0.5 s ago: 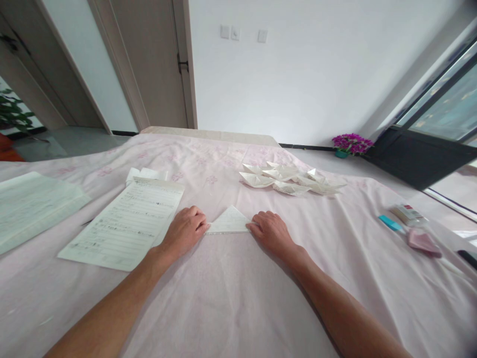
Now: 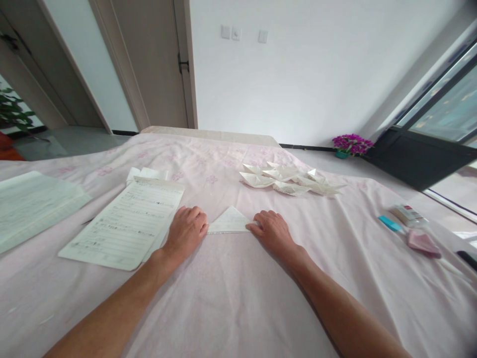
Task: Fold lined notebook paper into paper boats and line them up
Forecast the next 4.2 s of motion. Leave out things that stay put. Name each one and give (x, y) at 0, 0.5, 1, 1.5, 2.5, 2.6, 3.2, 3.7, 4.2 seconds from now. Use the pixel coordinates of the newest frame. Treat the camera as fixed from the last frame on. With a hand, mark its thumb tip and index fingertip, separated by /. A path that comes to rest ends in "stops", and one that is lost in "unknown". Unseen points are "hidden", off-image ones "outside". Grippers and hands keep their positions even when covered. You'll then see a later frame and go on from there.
left hand: (203, 222)/(203, 227) (212, 231)/(224, 227) (217, 239)/(224, 226) (219, 239)/(230, 225) (211, 239)/(219, 224) (211, 239)/(220, 225) (215, 241)/(229, 226) (210, 244)/(219, 227) (199, 245)/(205, 231)
right hand: (251, 224)/(257, 228) (251, 224)/(255, 225) (247, 226)/(243, 222) (242, 234)/(235, 232) (255, 228)/(246, 229) (254, 228)/(245, 229) (245, 234)/(234, 230) (251, 239)/(241, 235) (265, 237)/(258, 236)

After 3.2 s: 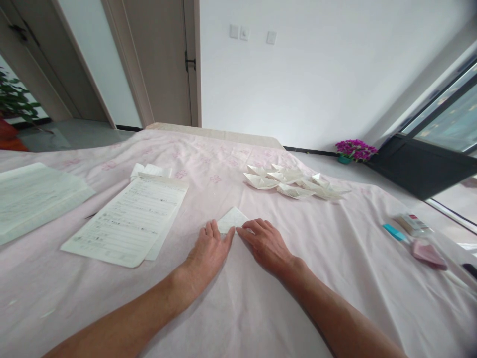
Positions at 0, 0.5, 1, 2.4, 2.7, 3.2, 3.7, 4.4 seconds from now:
folded lined paper triangle: (233, 219) (234, 221) (234, 223) (238, 213) (238, 214) (244, 223) (252, 216) (244, 221)
left hand: (218, 242)/(232, 227) (212, 244)/(222, 228) (201, 245)/(208, 231) (219, 218)/(224, 213) (215, 216)/(221, 213) (230, 222)/(235, 220) (240, 220)/(235, 211) (242, 217)/(235, 215)
right hand: (248, 236)/(237, 231) (255, 241)/(244, 237) (269, 240)/(262, 239) (260, 227)/(257, 229) (265, 230)/(254, 218) (255, 229)/(248, 220) (263, 220)/(256, 219) (254, 220)/(249, 218)

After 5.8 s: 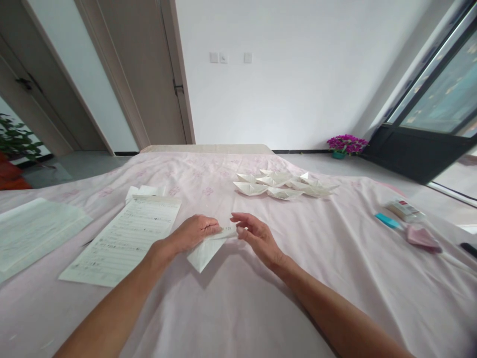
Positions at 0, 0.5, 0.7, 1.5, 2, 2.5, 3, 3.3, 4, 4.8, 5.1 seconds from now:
folded lined paper triangle: (209, 247) (217, 244) (227, 236) (227, 235) (227, 237) (234, 235) (212, 226) (213, 227) (208, 229) (201, 227) (200, 228)
left hand: (223, 228)/(210, 237) (227, 230)/(227, 230) (224, 244)/(227, 233) (222, 226)/(220, 233) (223, 227)/(221, 235) (227, 225)/(229, 233) (225, 236)/(225, 242) (225, 240)/(226, 243) (223, 244)/(226, 245) (222, 239)/(223, 242) (223, 235)/(223, 238)
right hand: (238, 230)/(233, 217) (235, 239)/(227, 233) (234, 236)/(226, 234) (237, 230)/(234, 232) (234, 231)/(232, 233) (236, 231)/(233, 235) (240, 235)/(233, 235) (242, 238)/(234, 239) (236, 237)/(237, 242) (236, 237)/(237, 237) (235, 236)/(237, 236)

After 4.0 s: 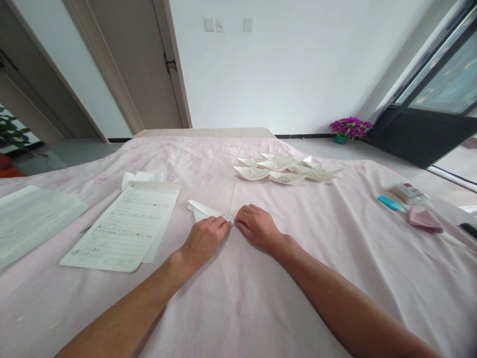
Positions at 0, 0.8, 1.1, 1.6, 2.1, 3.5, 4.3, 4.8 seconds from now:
folded lined paper triangle: (209, 214) (202, 212) (201, 213) stops
left hand: (225, 229)/(228, 229) (224, 224)/(224, 227) (225, 220)/(225, 223) stops

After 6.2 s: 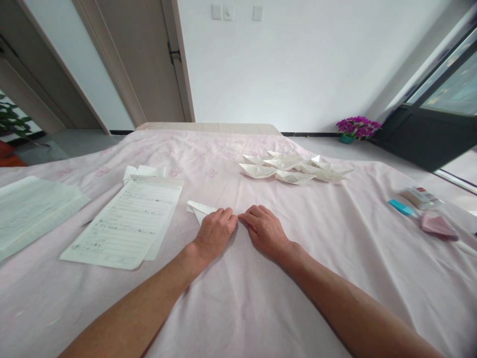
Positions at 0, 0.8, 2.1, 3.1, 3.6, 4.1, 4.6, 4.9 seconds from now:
folded lined paper triangle: (203, 212) (211, 216) (213, 211) (240, 225) (237, 214) (231, 212) (232, 208) (234, 208)
left hand: (231, 222)/(231, 225) (228, 232)/(234, 229) (223, 225)/(227, 226) (233, 225)/(235, 225) (224, 218)/(229, 219) (222, 217)/(228, 214) (223, 219)/(231, 214) (224, 230)/(233, 217)
right hand: (250, 224)/(239, 221) (254, 222)/(244, 217) (246, 220)/(242, 219) (244, 220)/(239, 219) (250, 215)/(244, 212) (241, 226)/(243, 230) (238, 226)/(234, 223) (236, 227)/(233, 225)

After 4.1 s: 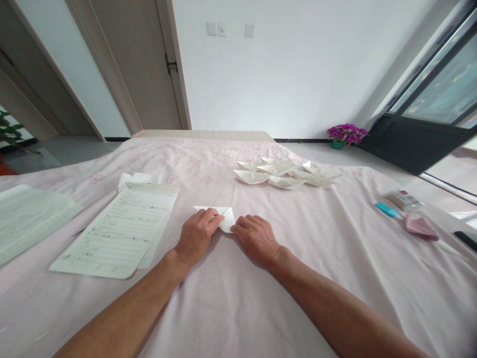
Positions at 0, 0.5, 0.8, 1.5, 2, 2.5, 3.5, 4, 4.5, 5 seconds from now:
folded lined paper triangle: (225, 217) (226, 213) (228, 213) (228, 212) (228, 213) (227, 212) (230, 212) (230, 212) (229, 210) (229, 208)
left hand: (217, 222)/(223, 220) (218, 224)/(226, 219) (219, 235)/(228, 222) (223, 237)/(228, 220) (221, 228)/(227, 220) (216, 222)/(224, 214) (213, 231)/(212, 233) (210, 238)/(209, 238) (208, 238)/(208, 239) (212, 237)/(210, 239)
right hand: (235, 231)/(237, 235) (232, 231)/(228, 228) (230, 232)/(228, 230) (233, 229)/(228, 228) (233, 229)/(228, 231) (230, 231)/(227, 231) (224, 237)/(224, 239) (221, 241)/(218, 241) (225, 233)/(224, 238) (223, 233)/(224, 232)

